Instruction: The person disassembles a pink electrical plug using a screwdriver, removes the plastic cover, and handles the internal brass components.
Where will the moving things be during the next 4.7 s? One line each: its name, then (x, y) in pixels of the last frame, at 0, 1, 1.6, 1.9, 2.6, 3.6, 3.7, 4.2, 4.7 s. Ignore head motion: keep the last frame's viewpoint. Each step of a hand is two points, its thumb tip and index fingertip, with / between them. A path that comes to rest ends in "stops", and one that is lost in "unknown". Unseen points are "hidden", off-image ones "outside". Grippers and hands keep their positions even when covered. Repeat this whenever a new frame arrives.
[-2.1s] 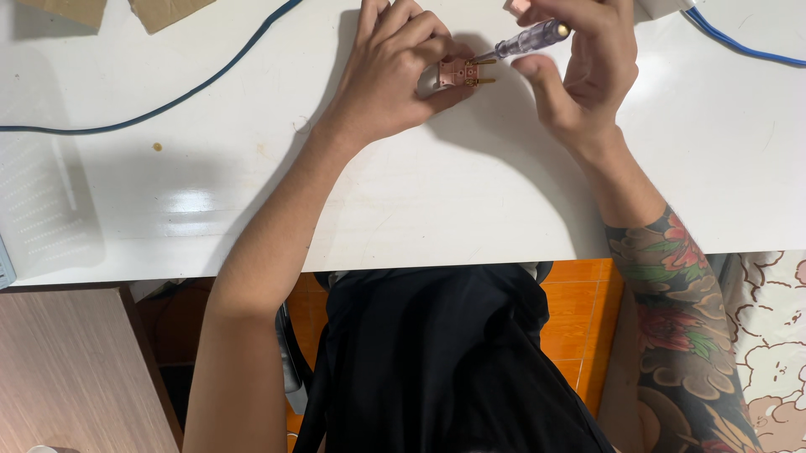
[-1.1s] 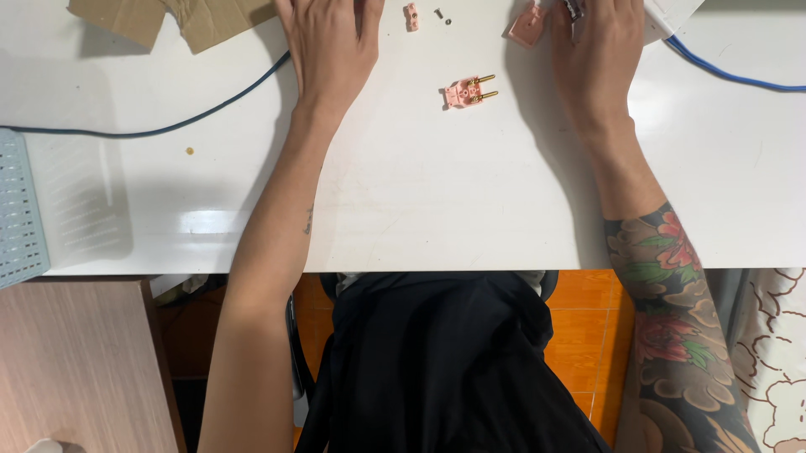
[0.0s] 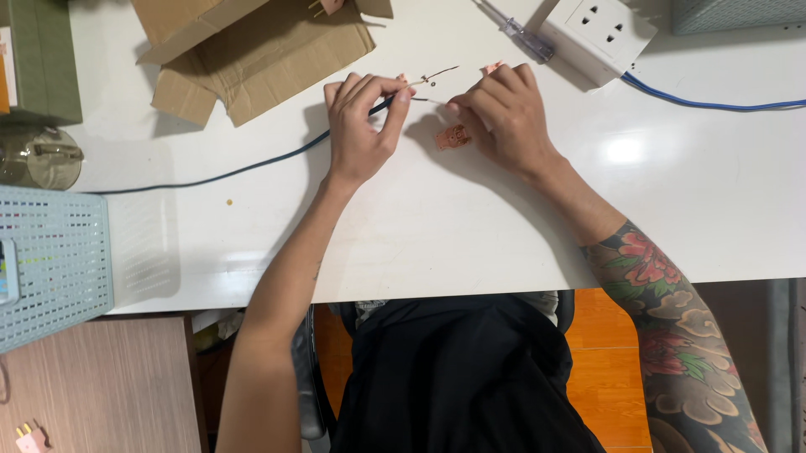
left hand: (404, 92)/(410, 101) (400, 106)/(406, 116) (402, 106)/(413, 110) (403, 105)/(412, 106) (413, 118)/(422, 104) (420, 127)/(419, 130) (419, 129)/(409, 134) (431, 144)/(428, 173) (407, 119)/(415, 149)
right hand: (450, 99)/(462, 106) (421, 119)/(427, 119) (420, 115)/(427, 114) (418, 121)/(420, 126) (431, 100)/(434, 97) (456, 141)/(452, 114) (452, 143)/(451, 115) (456, 114)/(452, 126) (440, 145)/(439, 144)

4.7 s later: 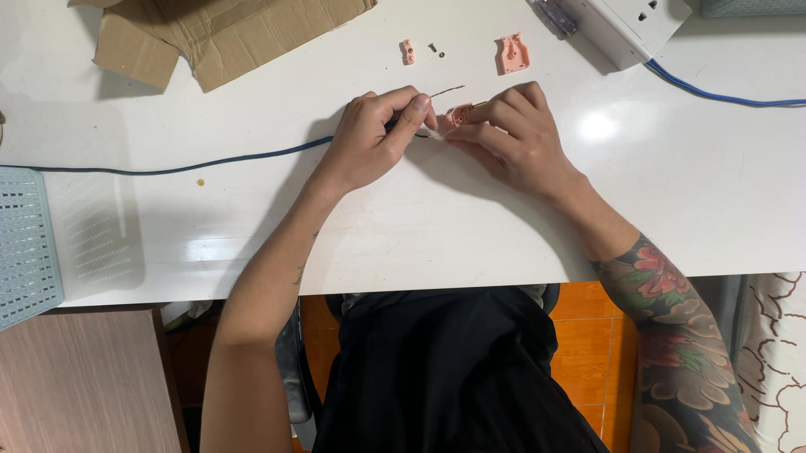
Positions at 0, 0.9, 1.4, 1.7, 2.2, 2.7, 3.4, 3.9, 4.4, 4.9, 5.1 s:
left hand: (423, 101)/(427, 135) (452, 121)/(439, 134) (450, 122)/(425, 137) (452, 117)/(423, 132) (457, 119)/(428, 134) (454, 114)/(461, 123) (450, 112)/(457, 122) (457, 121)/(463, 125) (455, 118)/(467, 126) (452, 114)/(454, 129) (450, 114)/(452, 127)
right hand: (453, 130)/(452, 129) (482, 101)/(467, 92) (479, 110)/(468, 105) (475, 113)/(464, 108) (467, 121)/(462, 108) (478, 111)/(476, 104) (477, 112)/(475, 105) (469, 118)/(472, 111) (467, 120)/(465, 107) (474, 113)/(471, 104) (475, 113)/(470, 106)

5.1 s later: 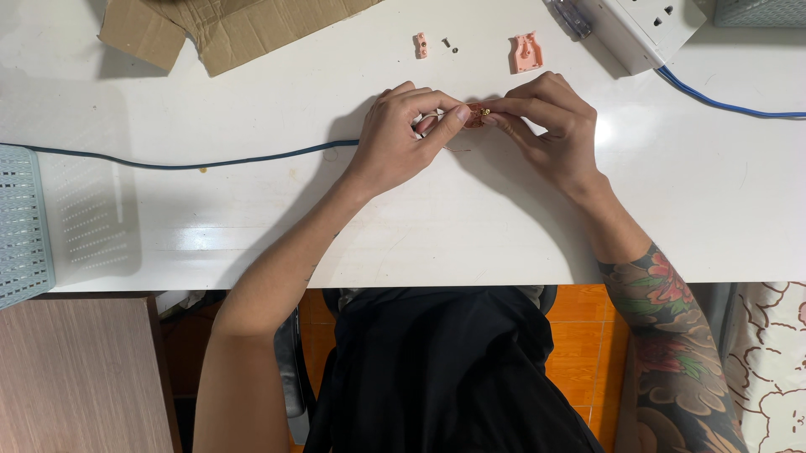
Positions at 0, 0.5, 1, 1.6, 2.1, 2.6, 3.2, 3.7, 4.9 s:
clear-handled tester screwdriver: (568, 10) (568, 10) (568, 10) (568, 10) (568, 10) (568, 10) outside (612, 0) (553, 73)
brass plug pin: (487, 112) (478, 116) (475, 115) (476, 115) (479, 118) (475, 125) (488, 122) (486, 120) (481, 119)
left hand: (464, 111)/(465, 124) (466, 118)/(471, 126) (463, 121)/(465, 116) (469, 122)/(468, 117) (461, 121)/(462, 121) (455, 125)/(462, 129) (471, 126)/(472, 120) stops
right hand: (488, 111)/(484, 104) (477, 117)/(477, 106) (487, 111)/(479, 97) (487, 109)/(486, 94) (484, 118)/(480, 109) (474, 126)/(479, 118) (554, 14)/(572, 1) (611, 0)/outside (488, 118)/(491, 110)

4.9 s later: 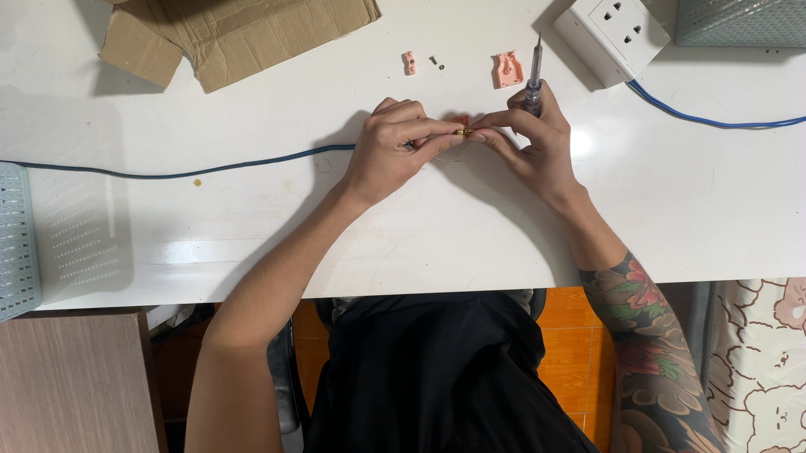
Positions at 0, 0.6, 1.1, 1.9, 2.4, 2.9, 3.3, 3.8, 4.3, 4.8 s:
clear-handled tester screwdriver: (534, 88) (576, 39) (492, 92) (485, 99) (488, 100) (479, 103) (472, 103) (462, 96) stops
right hand: (475, 130)/(478, 122) (589, 30)/(563, 40) (485, 99)/(498, 67) (465, 117)/(502, 76) (466, 114)/(494, 74) (456, 118)/(476, 84) (460, 115)/(467, 80) (484, 91)/(472, 78) (483, 91)/(457, 81) (464, 96)/(462, 75)

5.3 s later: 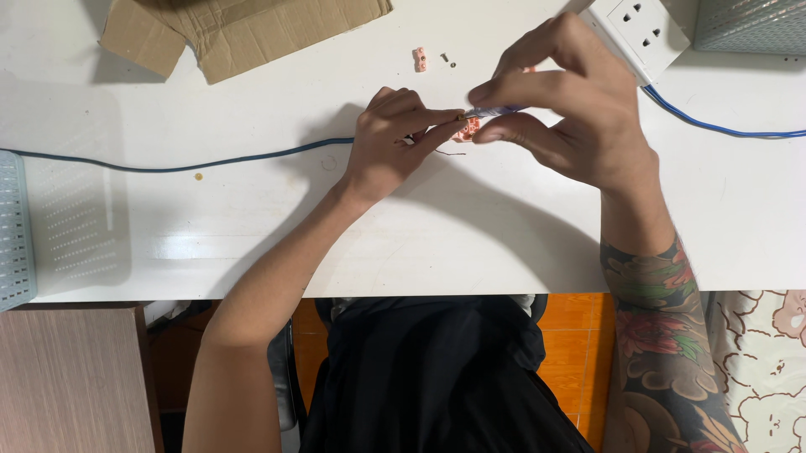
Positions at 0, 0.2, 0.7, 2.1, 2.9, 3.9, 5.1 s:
clear-handled tester screwdriver: (496, 109) (496, 101) (491, 104) (604, 34) (562, 61) stops
brass plug pin: (469, 116) (467, 117) (465, 116) (471, 87) (470, 98) (468, 110) (479, 114)
left hand: (458, 123)/(461, 119) (459, 121)/(460, 118) (456, 122)/(458, 122) (452, 112)/(436, 81) (451, 108)/(450, 110) (465, 137)/(462, 117) (472, 136)/(467, 135)
right hand: (476, 130)/(473, 94) (509, 97)/(467, 82) (474, 106)/(472, 83) (609, 55)/(634, 66) (519, 127)/(504, 118) (486, 138)/(481, 126) (485, 137)/(479, 127)

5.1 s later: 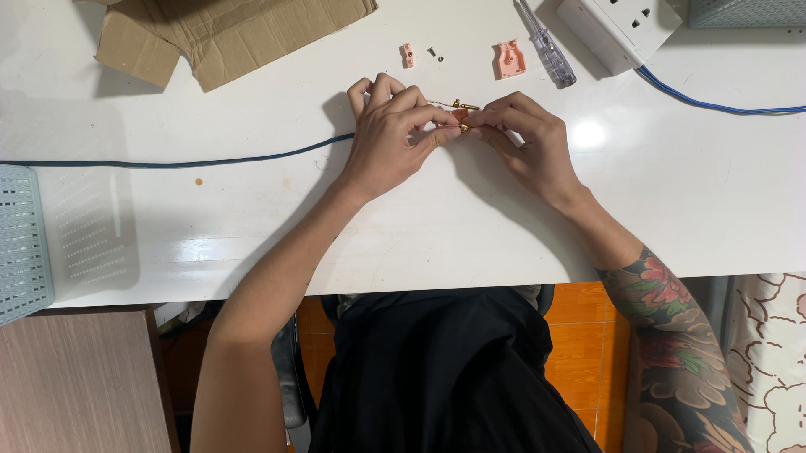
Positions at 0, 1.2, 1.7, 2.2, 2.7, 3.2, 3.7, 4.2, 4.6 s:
right hand: (474, 129)/(467, 119) (476, 122)/(474, 113) (470, 129)/(466, 120) (476, 123)/(471, 117) (478, 123)/(474, 113) (479, 125)/(474, 115) (479, 125)/(469, 118) (482, 115)/(475, 105) (453, 123)/(468, 115)

